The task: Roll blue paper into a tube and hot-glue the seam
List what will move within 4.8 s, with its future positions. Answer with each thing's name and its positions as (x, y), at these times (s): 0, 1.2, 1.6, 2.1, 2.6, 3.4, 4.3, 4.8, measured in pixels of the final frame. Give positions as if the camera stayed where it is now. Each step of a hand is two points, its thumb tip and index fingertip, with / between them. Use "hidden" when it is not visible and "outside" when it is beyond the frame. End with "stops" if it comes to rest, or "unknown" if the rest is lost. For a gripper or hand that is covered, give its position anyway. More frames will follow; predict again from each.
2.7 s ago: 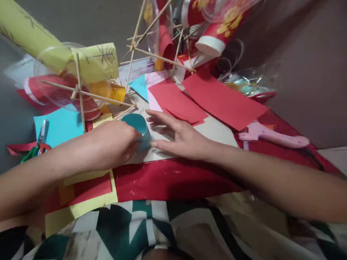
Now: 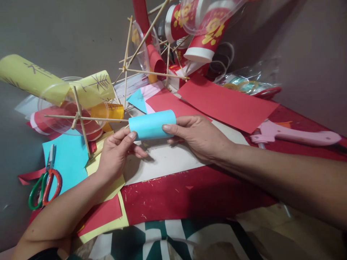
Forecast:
light blue paper sheet (rolls into a tube): (152, 126) (152, 128) (154, 126) (152, 128) (150, 132) (147, 131) (146, 132) (152, 128)
left hand: (140, 134)/(141, 134) (140, 133)/(131, 145) (128, 126)/(126, 126) (148, 139)/(146, 135) (153, 140)/(151, 146) (151, 136)/(146, 138) (150, 137)/(147, 140) (147, 137)/(148, 137)
right hand: (160, 129)/(161, 130) (159, 133)/(162, 134) (161, 128)/(163, 130) (159, 134)/(163, 136) (156, 141)/(165, 145) (158, 141)/(162, 143) (157, 137)/(164, 144) (158, 133)/(162, 135)

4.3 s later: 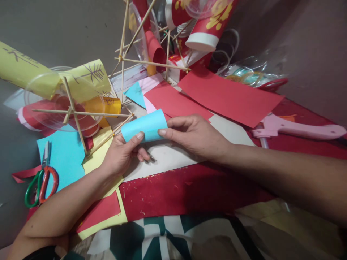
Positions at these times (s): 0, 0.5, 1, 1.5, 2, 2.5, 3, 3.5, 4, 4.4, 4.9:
light blue paper sheet (rolls into a tube): (144, 127) (151, 123) (151, 124) (159, 114) (163, 110) (164, 106) (159, 113) stops
left hand: (148, 133)/(145, 135) (144, 133)/(145, 132) (137, 128)/(143, 132) (128, 126)/(132, 124) (131, 130)/(130, 123) (130, 136)/(127, 122) (140, 143)/(136, 124) (153, 152)/(149, 130) (144, 154)/(139, 133) (127, 166)/(134, 159) (25, 173)/(22, 167)
right hand: (155, 132)/(163, 140) (156, 129)/(160, 130) (155, 132)/(160, 132) (165, 115)/(167, 118) (170, 111)/(171, 114) (167, 114)/(169, 117) (172, 117)/(171, 112) (154, 149)/(157, 151) (153, 165)/(167, 169) (164, 205)/(184, 191) (171, 219)/(183, 207)

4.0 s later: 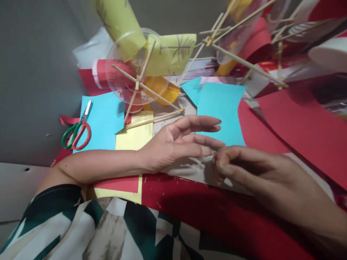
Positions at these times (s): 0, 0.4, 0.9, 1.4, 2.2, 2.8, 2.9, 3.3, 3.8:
light blue paper sheet (rolls into a tube): (220, 113) (220, 113) (220, 113) (220, 113) (220, 113) (220, 113) (220, 113) (223, 106) (230, 114)
left hand: (217, 153)/(222, 128) (219, 159)/(227, 155) (81, 115)/(82, 109) (98, 142)/(98, 138) (145, 138)/(136, 148) (186, 140)/(196, 131) (186, 139)/(197, 131) (196, 125)/(207, 122) (197, 138)/(230, 145)
right hand: (213, 168)/(221, 179) (197, 210)/(225, 209) (200, 225)/(216, 223) (197, 223)/(200, 221) (202, 182)/(200, 184) outside/(325, 124) outside/(317, 125) outside/(326, 117) (282, 107)/(270, 113)

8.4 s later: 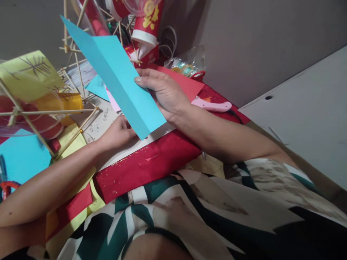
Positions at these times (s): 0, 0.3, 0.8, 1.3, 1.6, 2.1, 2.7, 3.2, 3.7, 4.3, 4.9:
light blue paper sheet (rolls into a tube): (117, 79) (126, 84) (128, 91) (127, 98) (127, 102) (122, 110) (121, 131) (114, 108) (116, 123) (115, 125) (117, 122)
right hand: (134, 80)/(138, 76) (133, 84)/(136, 78) (131, 91)/(131, 85) unknown

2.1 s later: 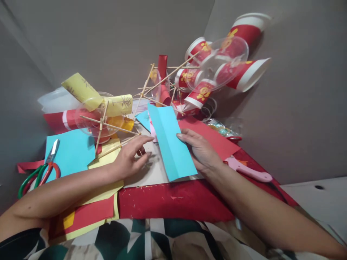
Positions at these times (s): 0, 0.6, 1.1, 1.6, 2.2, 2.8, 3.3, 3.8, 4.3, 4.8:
light blue paper sheet (rolls into a tube): (171, 142) (166, 158) (167, 139) (162, 149) (160, 151) (161, 149) (160, 149) (158, 143) (158, 140) (158, 143)
left hand: (151, 155)/(157, 143) (156, 181)/(167, 174) (161, 152)/(157, 162) (153, 144)/(154, 152) (151, 147)/(154, 148) (148, 145)/(154, 144) (147, 142)/(155, 144) (148, 143)/(152, 142) (151, 141)/(153, 139) (152, 143)/(154, 141)
right hand: (175, 136)/(177, 134) (170, 137)/(167, 136) (173, 136)/(175, 133) (171, 146)/(164, 138) (170, 149)/(159, 143) (172, 148)/(159, 144) (173, 147)/(159, 145) (176, 142)/(166, 131) (171, 133)/(180, 154) (166, 141)/(173, 151)

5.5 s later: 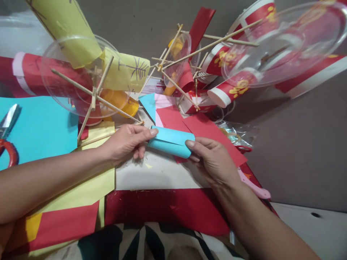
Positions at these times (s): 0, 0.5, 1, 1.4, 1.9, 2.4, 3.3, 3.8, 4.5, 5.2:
light blue paper sheet (rolls into a tube): (171, 142) (170, 144) (172, 142) (171, 142) (171, 141) (171, 136) (186, 149) (170, 137) (178, 126) (176, 130)
left hand: (160, 130)/(151, 144) (161, 138)/(146, 145) (161, 139)/(151, 144) (166, 143)/(165, 141) (166, 144)/(162, 145) (166, 144)/(162, 145) unknown
right hand: (185, 140)/(191, 152) (184, 143)/(191, 157) (184, 145)/(185, 153) (181, 149)/(180, 150) (179, 150)/(178, 149) (180, 150)/(179, 148) (188, 160)/(191, 161) (184, 155)/(182, 151) (190, 142)/(181, 135) (188, 148)/(183, 142)

